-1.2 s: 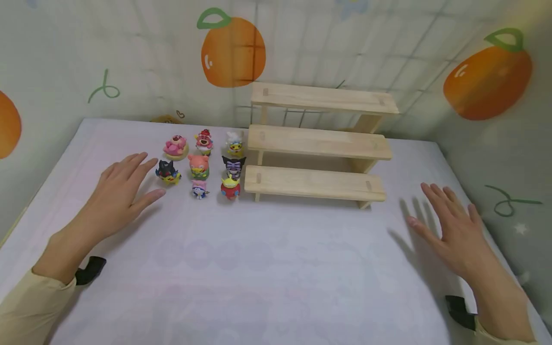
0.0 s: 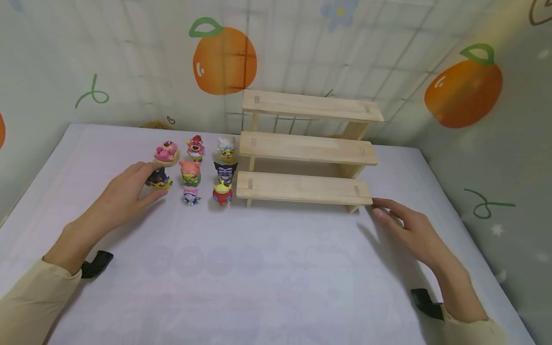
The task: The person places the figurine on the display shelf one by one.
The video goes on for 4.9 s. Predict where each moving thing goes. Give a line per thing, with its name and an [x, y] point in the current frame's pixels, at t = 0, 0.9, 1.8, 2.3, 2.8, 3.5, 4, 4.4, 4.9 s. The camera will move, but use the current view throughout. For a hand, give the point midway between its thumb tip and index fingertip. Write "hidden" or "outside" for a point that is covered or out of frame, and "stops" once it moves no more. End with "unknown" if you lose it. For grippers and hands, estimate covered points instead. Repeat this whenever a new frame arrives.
yellow figurine with black and blue hood: [159, 178] [158, 179] [157, 156] [202, 147] [237, 140] [255, 139] [272, 140] [289, 141] [318, 144]
left hand: [188, 179] [185, 179] [185, 159] [226, 148] [262, 141] [272, 146] [287, 148] [304, 150] [330, 151]

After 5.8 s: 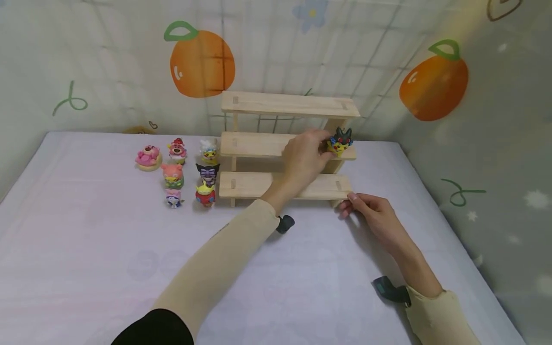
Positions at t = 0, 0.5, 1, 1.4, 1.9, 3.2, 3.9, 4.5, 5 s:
pink bear tart figurine: [148, 158] [148, 158] [148, 158] [148, 158] [148, 158] [148, 158] [145, 154] [140, 149] [140, 142]
left hand: [350, 148] [357, 148] [341, 152] [316, 153] [295, 145] [173, 144] [179, 154] [175, 148] [176, 140]

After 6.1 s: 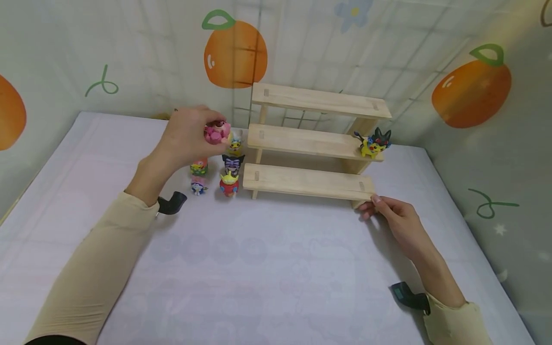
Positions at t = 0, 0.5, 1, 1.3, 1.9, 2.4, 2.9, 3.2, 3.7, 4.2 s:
pink bear tart figurine: [217, 133] [238, 136] [256, 135] [255, 135] [273, 134] [299, 135] [330, 139] [337, 139] stops
left hand: [246, 136] [264, 138] [282, 136] [272, 140] [288, 142] [313, 142] [340, 145] [348, 145] [339, 144] [298, 127]

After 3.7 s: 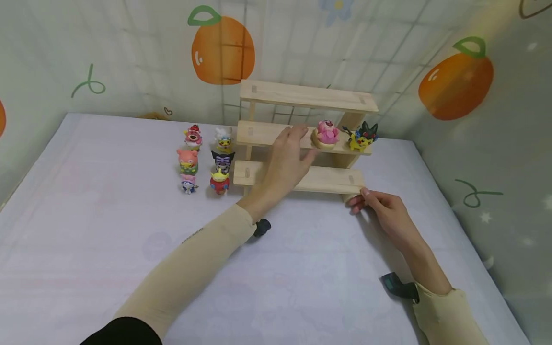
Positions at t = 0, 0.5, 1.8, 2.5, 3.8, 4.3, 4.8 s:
green and yellow figurine with coral hood: [188, 161] [188, 161] [188, 161] [184, 160] [186, 160] [186, 153] [193, 143]
left hand: [328, 140] [286, 124] [198, 148] [208, 156] [210, 162] [209, 155] [216, 143]

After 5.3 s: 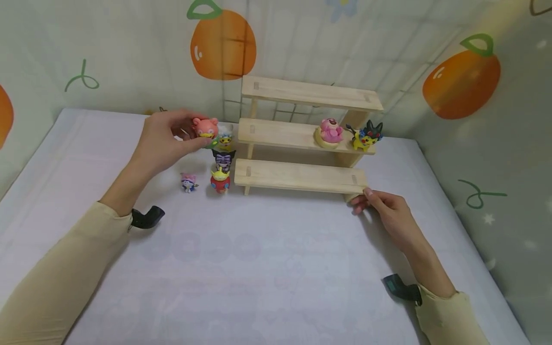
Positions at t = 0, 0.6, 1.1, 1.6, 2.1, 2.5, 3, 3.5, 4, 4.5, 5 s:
green and yellow figurine with coral hood: [206, 131] [235, 125] [245, 123] [263, 124] [286, 125] [298, 124] stops
left hand: [229, 134] [259, 125] [266, 127] [280, 131] [303, 132] [314, 132] [304, 136] [268, 131] [213, 122] [211, 128] [215, 138]

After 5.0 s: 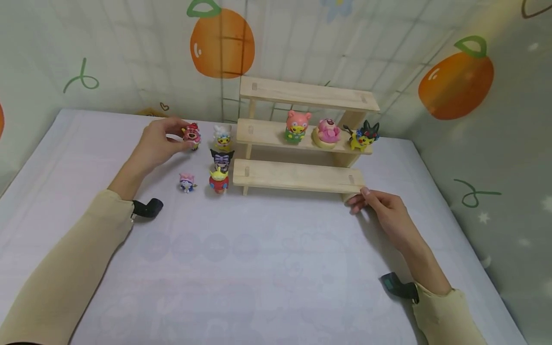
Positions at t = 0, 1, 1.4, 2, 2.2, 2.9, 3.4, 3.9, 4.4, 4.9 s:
pink bear figurine with red hat: [192, 136] [192, 136] [191, 131] [193, 116] [203, 113] [239, 117] [251, 118] stops
left hand: [214, 138] [212, 137] [211, 132] [214, 118] [225, 116] [259, 120] [270, 121] [273, 120] [270, 114] [236, 116]

